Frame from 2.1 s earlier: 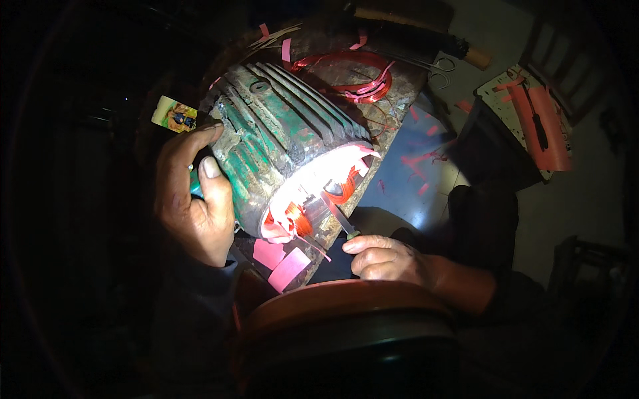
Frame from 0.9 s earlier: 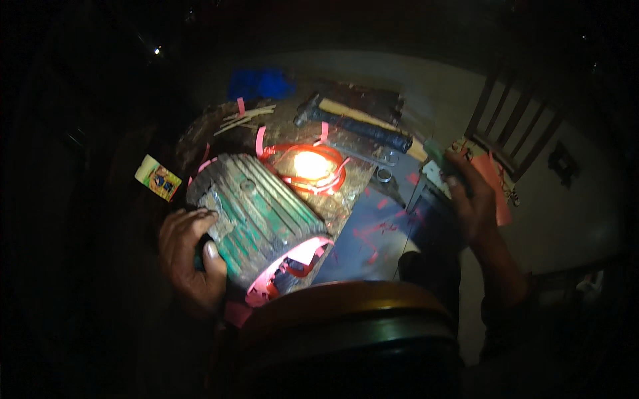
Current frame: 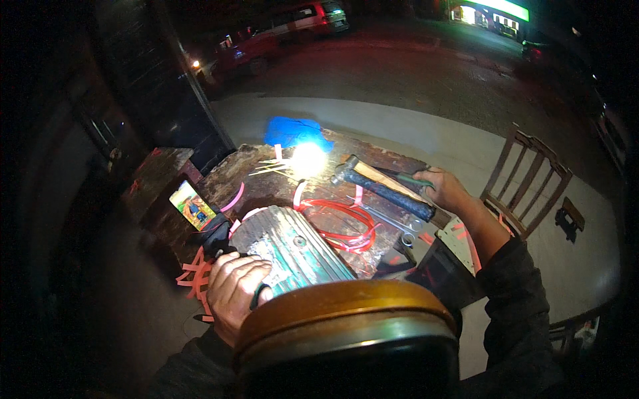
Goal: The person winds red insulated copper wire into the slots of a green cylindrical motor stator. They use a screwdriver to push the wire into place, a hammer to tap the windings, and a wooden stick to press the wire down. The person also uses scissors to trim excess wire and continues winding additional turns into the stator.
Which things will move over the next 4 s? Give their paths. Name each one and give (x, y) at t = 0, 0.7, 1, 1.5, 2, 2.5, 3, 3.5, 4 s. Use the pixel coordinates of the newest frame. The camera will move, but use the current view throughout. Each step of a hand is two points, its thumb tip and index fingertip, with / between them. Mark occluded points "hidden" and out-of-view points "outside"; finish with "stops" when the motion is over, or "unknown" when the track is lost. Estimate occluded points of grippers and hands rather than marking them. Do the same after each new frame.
green motor stator: (290, 249) (278, 242) (280, 242) (280, 241) (281, 245) (295, 271) (298, 281) stops
thin bamboo wedge strip: hidden hidden hidden hidden (311, 165) (383, 315) (325, 305) (321, 312) (317, 312)
left hand: (275, 288)/(268, 268) (272, 294)/(269, 277) (272, 295)/(269, 276) (271, 297)/(269, 277) (272, 302)/(269, 281) (270, 279)/(267, 267) (259, 275)/(264, 263) (257, 277)/(262, 259) (328, 354)/(322, 326)
right hand: (425, 186)/(418, 177) (316, 163)/(318, 166) (311, 158)/(314, 161) (314, 167)/(315, 164) (332, 173)/(328, 169) (405, 346)/(385, 323) (353, 338)/(334, 303) (345, 341)/(330, 309) (340, 346)/(329, 316)

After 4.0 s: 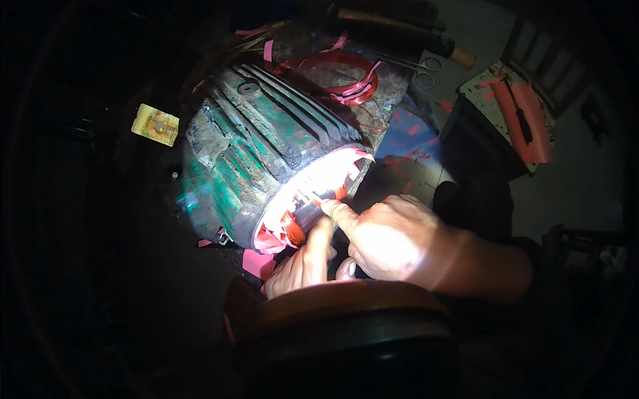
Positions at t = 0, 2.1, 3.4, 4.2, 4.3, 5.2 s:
left hand: (339, 259)/(321, 219) (346, 252)/(305, 201) (340, 251)/(308, 205) (342, 248)/(311, 204) stops
right hand: (355, 244)/(332, 202) (360, 240)/(330, 197) (368, 232)/(344, 203) (364, 237)/(343, 209) (365, 238)/(341, 210) (358, 235)/(334, 198)

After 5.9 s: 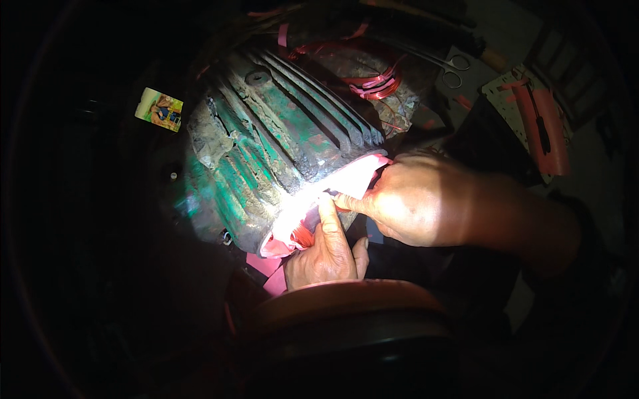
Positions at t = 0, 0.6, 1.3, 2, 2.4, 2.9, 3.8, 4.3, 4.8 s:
thin bamboo wedge strip: (329, 197) (332, 196) (330, 199) (326, 201) (319, 202) (321, 202) (314, 194) (334, 213) (339, 220)
left hand: (359, 244)/(319, 196) (356, 250)/(315, 195) (334, 241)/(320, 197) (337, 246)/(319, 200) (338, 258)/(317, 214) (340, 290)/(329, 255) (339, 266)/(337, 241) (337, 211)/(357, 205) (325, 204)/(343, 201)
right hand: (381, 215)/(364, 208) (382, 212)/(364, 208) (369, 223)/(360, 209) (371, 242)/(349, 210) (349, 242)/(331, 194) (335, 221)/(336, 203) (332, 215)/(334, 205) (464, 219)/(467, 193) (549, 170)/(552, 162)

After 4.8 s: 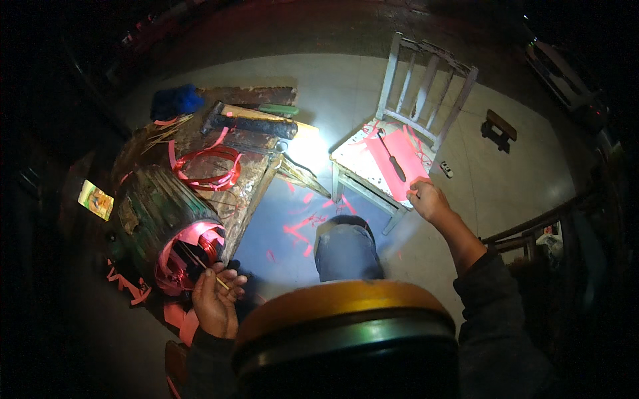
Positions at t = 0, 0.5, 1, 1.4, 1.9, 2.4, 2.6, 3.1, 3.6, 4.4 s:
hammer with black-wrapped handle: (248, 124) (248, 124) (236, 124) (229, 106) (297, 76) (319, 210) (315, 262) (291, 285) (270, 280) (272, 278)
thin bamboo wedge strip: (210, 271) (201, 262) (219, 272) (219, 272) (220, 269) (234, 266) (236, 264) (210, 269) stops
left hand: (207, 267)/(221, 265) (237, 289)/(251, 288) (269, 310)/(275, 298) (256, 313)/(257, 297) (228, 266)/(243, 260) (231, 253)/(246, 250) (234, 251)/(249, 248) (223, 268)/(235, 260) (211, 264)/(227, 261) (205, 258)/(235, 251)
right hand: (410, 195)/(413, 187) (342, 150)/(341, 136) (280, 130)/(274, 113) (271, 96)/(265, 83) (331, 108)/(339, 109) (346, 210)/(342, 200) (329, 227)/(329, 221) (314, 263)/(301, 252) (279, 257)/(286, 250) (271, 250)/(279, 245)

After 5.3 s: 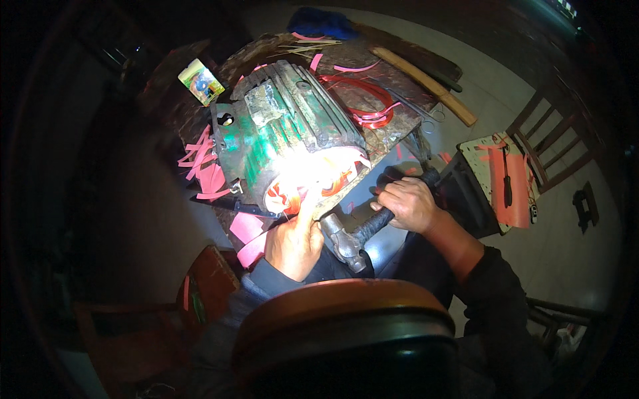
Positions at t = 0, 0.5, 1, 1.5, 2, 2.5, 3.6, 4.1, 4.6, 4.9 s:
hammer with black-wrapped handle: (367, 229) (334, 220) (387, 222) (435, 219) (448, 222) (449, 218) (378, 164) (380, 163) (389, 159) (395, 164)
left hand: (315, 226)/(315, 190) (292, 228)/(299, 185) (309, 230)/(299, 182) (339, 218)/(311, 170) (376, 246)/(363, 206) (374, 280)/(369, 247) (323, 286)/(329, 267) (255, 138)/(246, 93) (245, 117)/(245, 90) (226, 134)/(226, 107)
right hand: (378, 206)/(385, 203) (363, 212)/(360, 199) (410, 221)/(420, 216) (428, 239)/(432, 236) (457, 218)/(459, 211) (465, 211)/(469, 197) (369, 188)/(373, 181) (368, 186)/(367, 182) (372, 184)/(371, 179) (376, 183)/(375, 180)

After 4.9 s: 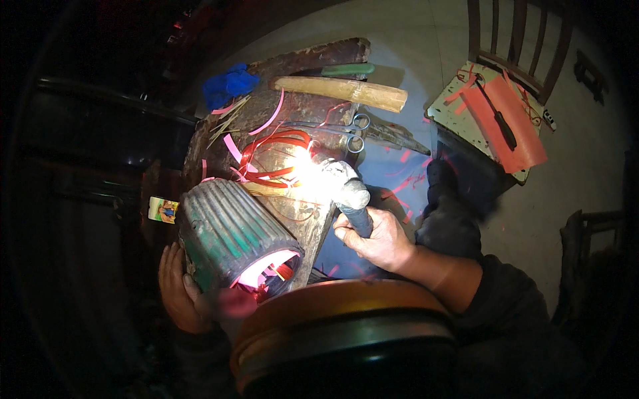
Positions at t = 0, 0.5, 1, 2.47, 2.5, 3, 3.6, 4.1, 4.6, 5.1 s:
green motor stator: (238, 241) (235, 255) (227, 256) stops
hammer with black-wrapped handle: (349, 199) (348, 203) (354, 203) (379, 206) (379, 206) (391, 205) (376, 201) (378, 194) (421, 305) (451, 352)
wide flat bamboo stick: (268, 190) (268, 190) (268, 190) (260, 201) (259, 200) (258, 198) (231, 187) (91, 217) (241, 362) (313, 332)
left hand: (187, 276)/(178, 249) (191, 295)/(183, 269) (151, 235)/(148, 217) (230, 204)/(234, 186) (230, 203)/(235, 185) (231, 205)/(230, 187) (191, 181)/(190, 181) (122, 255)/(117, 243) (256, 368)/(255, 351) (338, 367)/(350, 357)
right hand: (338, 232)/(337, 228) (336, 234)/(335, 229) (339, 237)/(336, 230) (349, 250)/(348, 243) (349, 251)/(348, 243) (354, 250)/(353, 242) (358, 242)/(360, 235) (368, 228)/(366, 220) (377, 325)/(368, 321) (403, 359)/(400, 348)

